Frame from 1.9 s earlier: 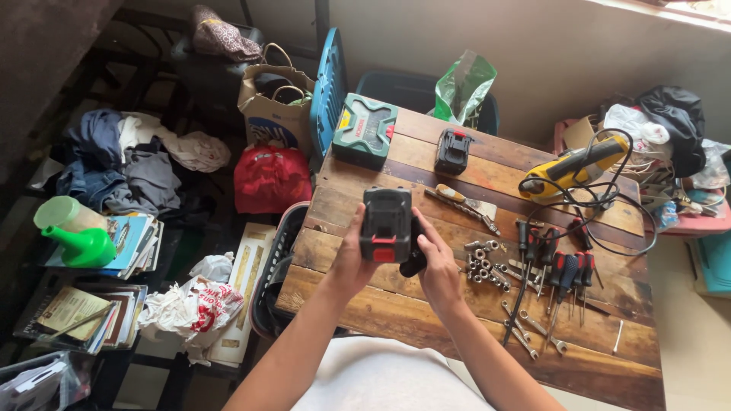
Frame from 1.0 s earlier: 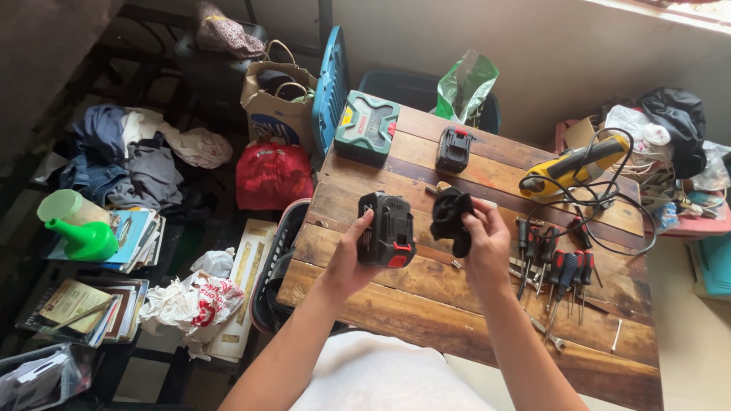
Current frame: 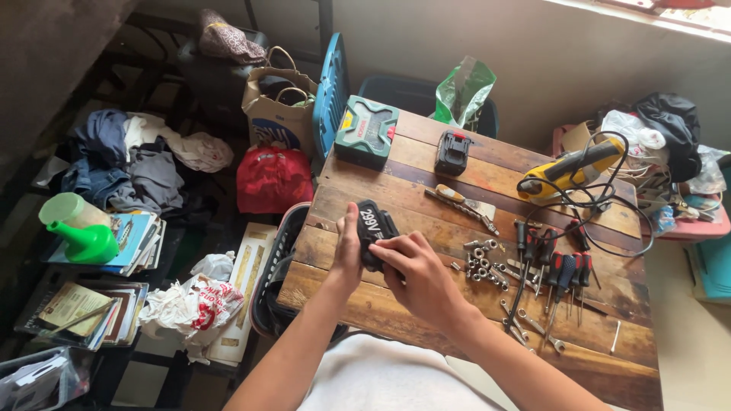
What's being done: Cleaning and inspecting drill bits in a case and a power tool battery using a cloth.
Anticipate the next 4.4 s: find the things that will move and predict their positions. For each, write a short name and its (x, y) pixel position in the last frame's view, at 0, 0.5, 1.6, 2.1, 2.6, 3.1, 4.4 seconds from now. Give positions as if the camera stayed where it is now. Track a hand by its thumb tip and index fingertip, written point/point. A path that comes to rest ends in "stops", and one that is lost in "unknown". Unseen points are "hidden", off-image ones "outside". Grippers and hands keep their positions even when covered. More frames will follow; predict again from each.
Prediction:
black cloth: (394, 267) (384, 254) (388, 247) (420, 236) (400, 232) (384, 256) (401, 242)
left hand: (347, 206)/(360, 212) (350, 201)/(361, 209) (344, 199)/(355, 203) (356, 200)/(367, 206) (380, 215)/(376, 208) (360, 208)/(370, 206) (352, 201)/(367, 201)
right hand: (388, 267)/(369, 246) (384, 253)/(373, 231) (381, 237)/(381, 224) (426, 224)/(427, 200) (394, 205)/(396, 191) (373, 239)/(372, 221) (391, 244)/(385, 223)

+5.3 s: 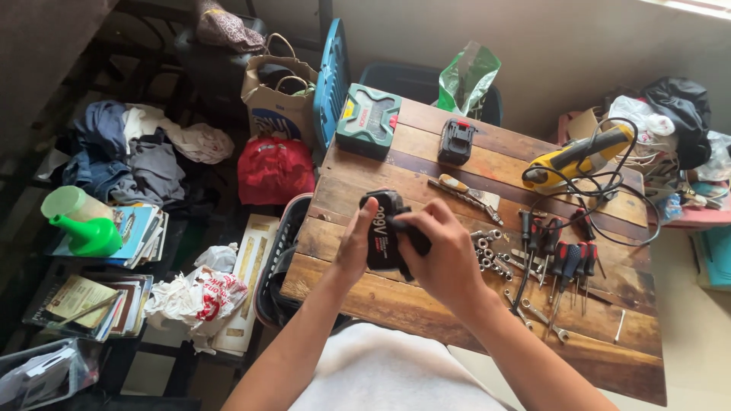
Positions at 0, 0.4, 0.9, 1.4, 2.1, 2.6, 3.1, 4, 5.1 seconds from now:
large black power tool battery with red latch: (384, 229) (384, 232) (368, 214) (377, 217) (377, 223) stops
black cloth: (412, 240) (412, 224) (412, 273) (405, 234) (417, 261) (413, 262) (431, 255) (399, 252) (404, 260)
left hand: (367, 202)/(388, 193) (367, 204)/(387, 192) (330, 186)/(369, 187) (344, 192)/(381, 193) (337, 196)/(382, 194) (342, 195)/(384, 185) (332, 194)/(381, 189) (330, 206)/(372, 198) (334, 200)/(381, 198)
right hand: (400, 240)/(396, 222) (402, 208)/(401, 200) (403, 277)/(392, 260) (390, 226)/(393, 211) (399, 258)/(407, 239) (397, 253)/(413, 242) (427, 229)/(431, 227) (378, 251)/(395, 242) (385, 254)/(384, 236)

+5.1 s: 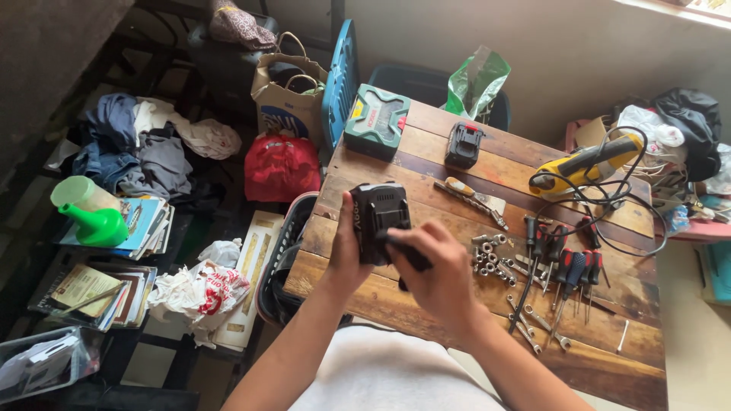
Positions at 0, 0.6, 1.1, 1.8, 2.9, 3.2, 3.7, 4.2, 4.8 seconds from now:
large black power tool battery with red latch: (380, 221) (376, 222) (380, 223) (381, 218) (373, 220) (377, 223) (370, 226) (395, 242) (401, 253)
black cloth: (410, 256) (417, 266) (431, 261) (388, 271) (422, 252) (422, 253) (429, 249) (451, 210) (442, 235)
left hand: (342, 195)/(389, 195) (338, 194)/(382, 192) (343, 194)/(383, 193) (341, 196)/(382, 197) (333, 196)/(372, 190) (338, 197)/(379, 193) (327, 201)/(363, 195) (362, 206)/(401, 207) (379, 209)/(412, 219)
right hand: (392, 249)/(392, 231) (408, 263)/(410, 252) (422, 245)/(431, 232) (377, 266)/(379, 253) (408, 239)/(421, 238) (410, 234)/(424, 236) (419, 237)/(429, 234) (460, 196)/(450, 183) (429, 243)/(406, 233)

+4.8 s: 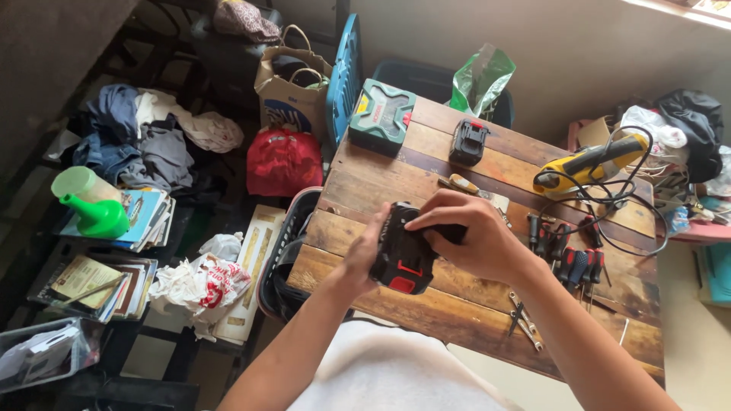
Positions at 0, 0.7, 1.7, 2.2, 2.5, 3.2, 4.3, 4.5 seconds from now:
large black power tool battery with red latch: (404, 250) (406, 250) (406, 247) (407, 255) (404, 249) (405, 247) (393, 220) (393, 213)
black cloth: (447, 232) (436, 221) (448, 234) (446, 231) (437, 224) (442, 222) (438, 272) (439, 281)
left hand: (382, 206)/(415, 216) (383, 207)/(418, 218) (382, 206)/(414, 217) (387, 214)/(415, 228) (386, 208)/(417, 210) (383, 205)/(416, 208) (359, 198)/(406, 194) (356, 194)/(402, 185)
right hand: (434, 240)/(410, 230) (417, 230)/(425, 218) (432, 221)/(445, 213) (427, 213)/(442, 210) (420, 215)/(431, 213) (428, 209)/(443, 209) (437, 226)/(437, 235) (435, 250)/(438, 260)

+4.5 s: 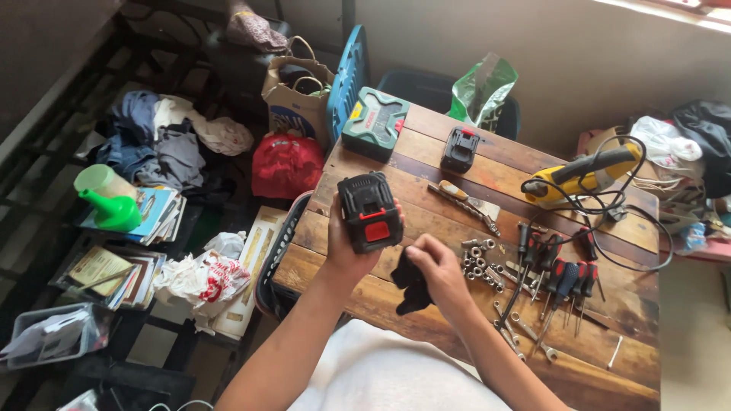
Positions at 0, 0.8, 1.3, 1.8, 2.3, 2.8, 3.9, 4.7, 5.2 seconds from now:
large black power tool battery with red latch: (369, 212) (415, 216) (401, 219) (402, 214) (419, 221) (425, 225) (423, 224) (410, 224) (393, 220)
black cloth: (411, 282) (442, 267) (473, 240) (455, 248) (468, 228) (469, 240) (444, 256) (450, 260) (452, 239)
left hand: (333, 192)/(379, 185) (371, 206)/(424, 198) (360, 213)/(403, 194) (361, 211)/(404, 206) (388, 229)/(410, 227) (414, 233)/(401, 233) (410, 231)/(392, 229) (358, 217)/(388, 211) (357, 219)/(395, 211)
right hand: (408, 251)/(412, 261) (420, 258)/(435, 254) (457, 230)/(477, 231) (444, 239)/(456, 226) (466, 206)/(463, 200) (470, 213)/(464, 207) (423, 246)/(426, 229) (461, 219)/(443, 209) (430, 247)/(432, 233)

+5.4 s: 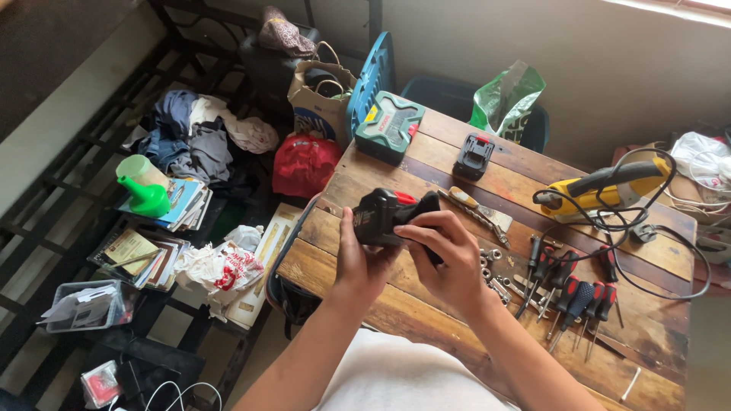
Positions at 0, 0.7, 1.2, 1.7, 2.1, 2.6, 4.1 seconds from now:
black cloth: (421, 225) (421, 223) (423, 232) (408, 259) (430, 233) (422, 244) (423, 255)
left hand: (342, 210)/(380, 207) (336, 213)/(369, 210) (332, 211)/(355, 203) (324, 208)/(358, 200) (327, 209)/(360, 203) (334, 212)/(369, 207) (345, 210)/(383, 205)
right hand: (409, 239)/(401, 228) (409, 236)/(404, 221) (399, 231)/(401, 212) (394, 251)/(391, 240) (428, 222)/(424, 210) (408, 236)/(412, 222) (413, 247)/(413, 235)

